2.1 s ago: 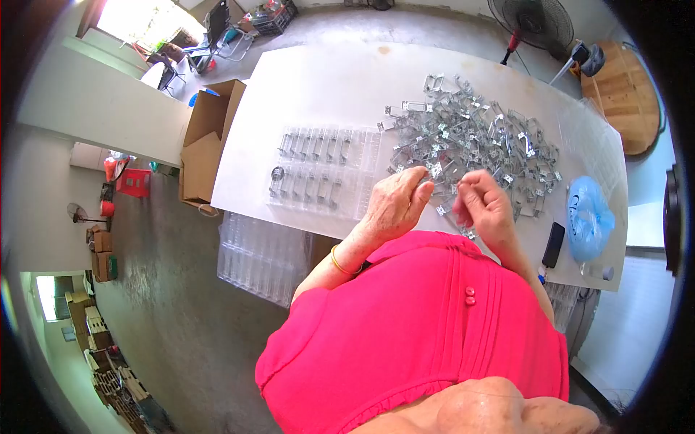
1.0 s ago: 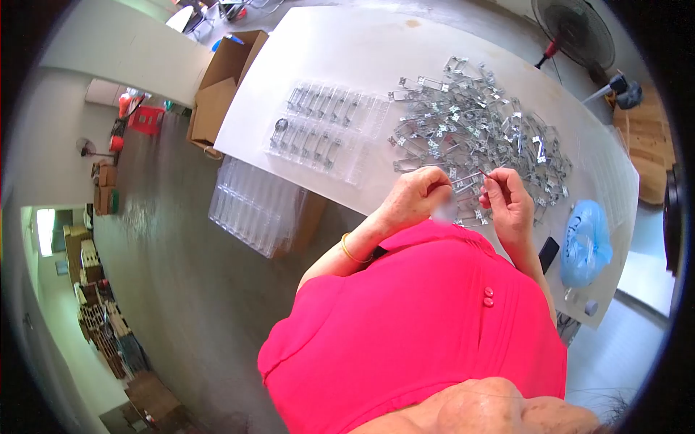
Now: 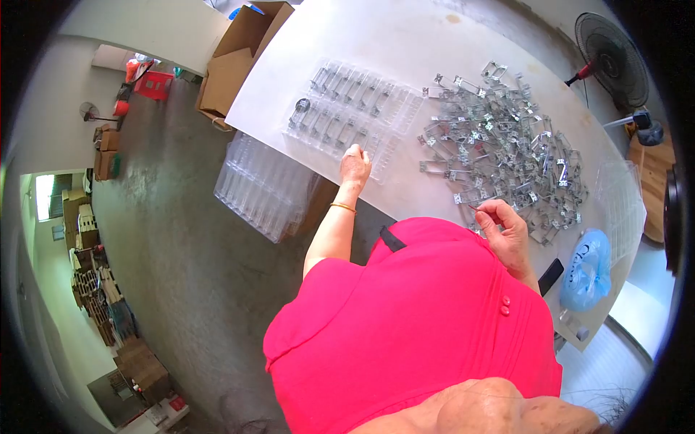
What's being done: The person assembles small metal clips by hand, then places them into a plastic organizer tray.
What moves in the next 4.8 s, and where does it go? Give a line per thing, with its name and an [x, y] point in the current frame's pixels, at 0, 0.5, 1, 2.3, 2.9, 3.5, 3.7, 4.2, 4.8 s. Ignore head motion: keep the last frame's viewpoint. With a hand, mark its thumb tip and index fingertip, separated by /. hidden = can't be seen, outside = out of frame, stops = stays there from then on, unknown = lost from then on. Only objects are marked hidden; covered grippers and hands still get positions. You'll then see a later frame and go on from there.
small metal clip: hidden hidden hidden hidden hidden [465, 145] [470, 155] [481, 205] [503, 215]
thin metal pin tool: [475, 208] [455, 196] [448, 199] [497, 246] [507, 249] [485, 235] [486, 229] [503, 197] [526, 207]
left hand: [367, 152]/[363, 154] [371, 148]/[366, 149] [370, 151]/[367, 154] [456, 177]/[453, 170] [470, 159]/[461, 142] [461, 151]/[455, 146] [472, 160]/[472, 157] [460, 205]/[471, 205] [493, 210]/[499, 219]
right hand: [481, 216]/[483, 213] [461, 205]/[463, 204] [454, 207]/[454, 206] [503, 253]/[503, 252] [514, 257]/[513, 255] [493, 245]/[492, 244] [492, 236]/[494, 233] [505, 204]/[511, 202] [520, 216]/[523, 213]

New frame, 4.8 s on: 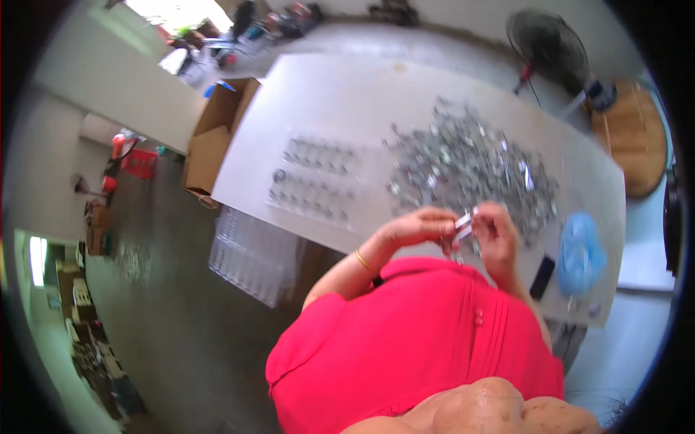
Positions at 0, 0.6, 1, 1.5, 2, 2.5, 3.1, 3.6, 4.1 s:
small metal clip: [464, 226] [489, 239] [484, 244] [460, 231] [447, 226] [434, 221] [450, 238] [462, 232] [465, 239]
thin metal pin tool: [482, 212] [503, 214] [500, 213] [481, 218] [455, 218] [438, 222] [471, 210] [481, 226] [480, 236]
left hand: [453, 224]/[464, 232] [492, 241]/[485, 227] [487, 222]/[488, 233] [463, 218]/[460, 226] unknown
right hand: [478, 221]/[480, 218] [507, 223]/[508, 218] [504, 222]/[505, 219] [488, 227]/[489, 227] [462, 226]/[464, 227] [448, 223]/[451, 219] [477, 214]/[475, 216] [486, 234]/[485, 238] [488, 236]/[488, 236]

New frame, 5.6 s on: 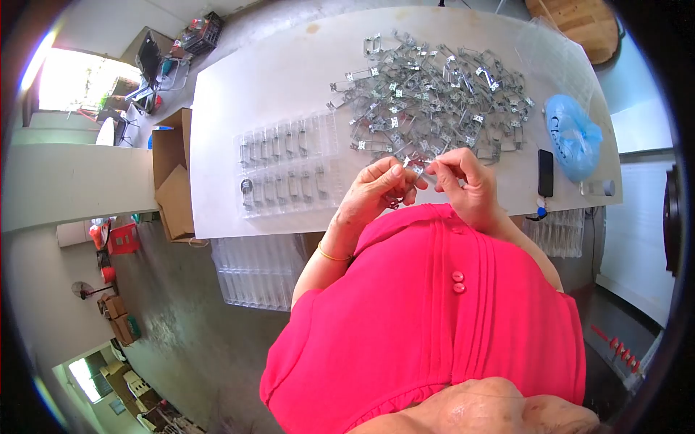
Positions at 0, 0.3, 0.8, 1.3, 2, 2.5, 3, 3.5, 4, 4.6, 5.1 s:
small metal clip: [410, 174] [423, 171] [430, 160] [466, 119] [477, 135] [457, 144] [422, 141] [420, 138] [438, 138] [461, 139] [465, 149]
thin metal pin tool: [426, 163] [432, 166] [442, 150] [462, 135] [488, 115] [469, 118] [444, 123] [442, 135] [459, 132] [478, 130] [471, 145]
left hand: [396, 164]/[401, 184] [421, 177]/[425, 181] [419, 144]/[417, 148] [468, 138]/[464, 137] [447, 124]/[471, 127] [447, 136]/[457, 151] [403, 127]/[438, 140] [415, 137]/[427, 138] [433, 137]/[444, 139] [456, 137]/[465, 140] [464, 158]/[461, 151]
right hand: [439, 166]/[444, 166] [440, 168]/[446, 168] [462, 139]/[459, 146] [479, 127]/[475, 130] [495, 118]/[496, 117] [473, 128]/[475, 126] [456, 131]/[456, 134] [453, 141]/[455, 143] [468, 137]/[472, 139] [488, 134]/[491, 136] [479, 145]/[472, 140]

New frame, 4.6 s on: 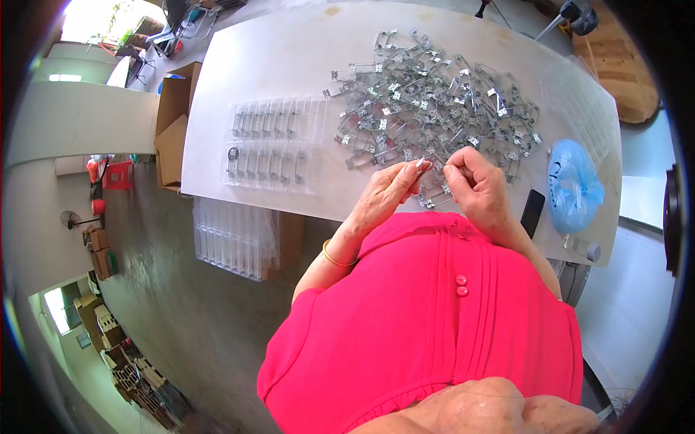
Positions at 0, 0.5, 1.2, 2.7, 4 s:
small metal clip: [422, 167] [422, 180] [372, 185] [411, 209] [399, 185]
thin metal pin tool: [441, 164] [430, 177] [385, 180] hidden hidden
left hand: [414, 166]/[430, 168] [417, 189]/[421, 179] [371, 204]/[378, 191] [396, 205]/[407, 199] [390, 197]/[392, 180]
right hand: [450, 171]/[454, 174] [437, 180]/[434, 172] [394, 173]/[393, 178] [425, 186]/[423, 198] [410, 186]/[411, 187]

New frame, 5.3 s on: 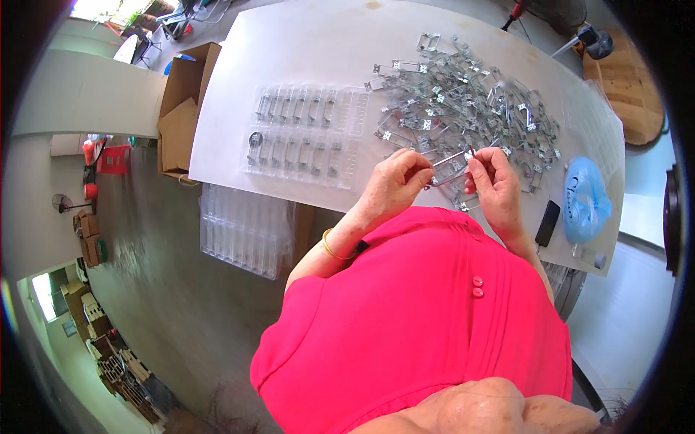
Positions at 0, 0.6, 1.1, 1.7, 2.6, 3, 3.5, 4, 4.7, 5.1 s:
small metal clip: [450, 170] [356, 131] [344, 102] [344, 103] [344, 111] stops
small metal clip: hidden hidden hidden hidden hidden hidden [421, 155] [424, 155] [429, 161] [439, 168]
thin metal pin tool: [472, 153] [464, 160] [459, 178] [451, 181] [455, 187] [471, 192] [498, 197] [499, 194] [483, 175] [483, 150]
left hand: [429, 172]/[428, 165] [349, 140]/[347, 145] [343, 110]/[340, 114] [342, 111]/[337, 115] [356, 117]/[352, 117] [386, 140]/[382, 140] [419, 162]/[413, 155] [421, 159]/[417, 154] [428, 146]/[427, 148] [435, 169]/[435, 171]
right hand: [473, 162]/[474, 162] [468, 167]/[470, 167] [464, 177]/[466, 179] [455, 186]/[457, 186] [459, 194]/[461, 194] [474, 201]/[476, 200] [501, 207]/[503, 205] [503, 204]/[505, 201] [485, 188]/[487, 185] [485, 162]/[486, 160]

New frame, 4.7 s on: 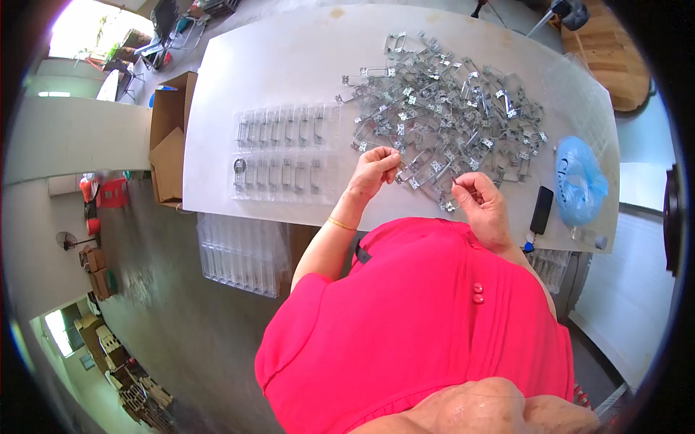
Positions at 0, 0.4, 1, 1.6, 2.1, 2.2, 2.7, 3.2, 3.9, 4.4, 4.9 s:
small metal clip: [402, 169] [407, 179] [422, 191] [467, 200] [462, 186] [458, 186] [431, 175] [414, 180] [413, 192] [442, 183] [454, 199]
thin metal pin tool: [453, 180] [446, 156] [446, 164] [473, 180] [480, 178] [474, 178] [448, 182] [447, 180] [444, 176] [458, 189] [464, 193]
left hand: [398, 155]/[398, 157] [402, 180]/[404, 182] [407, 194]/[413, 192] [463, 191]/[473, 204] [450, 178]/[461, 192] [449, 179]/[457, 192] [435, 193]/[428, 191] [413, 210]/[405, 203] [407, 183]/[411, 196] [440, 195]/[437, 204] [460, 212]/[450, 208]
right hand: [456, 193]/[458, 190] [450, 168]/[451, 165] [448, 173]/[453, 170] [481, 187]/[483, 182] [489, 187]/[488, 184] [485, 188]/[485, 185] [457, 191]/[457, 186] [427, 193]/[424, 193] [452, 186]/[449, 182] [467, 198]/[463, 197] [474, 197]/[466, 187]

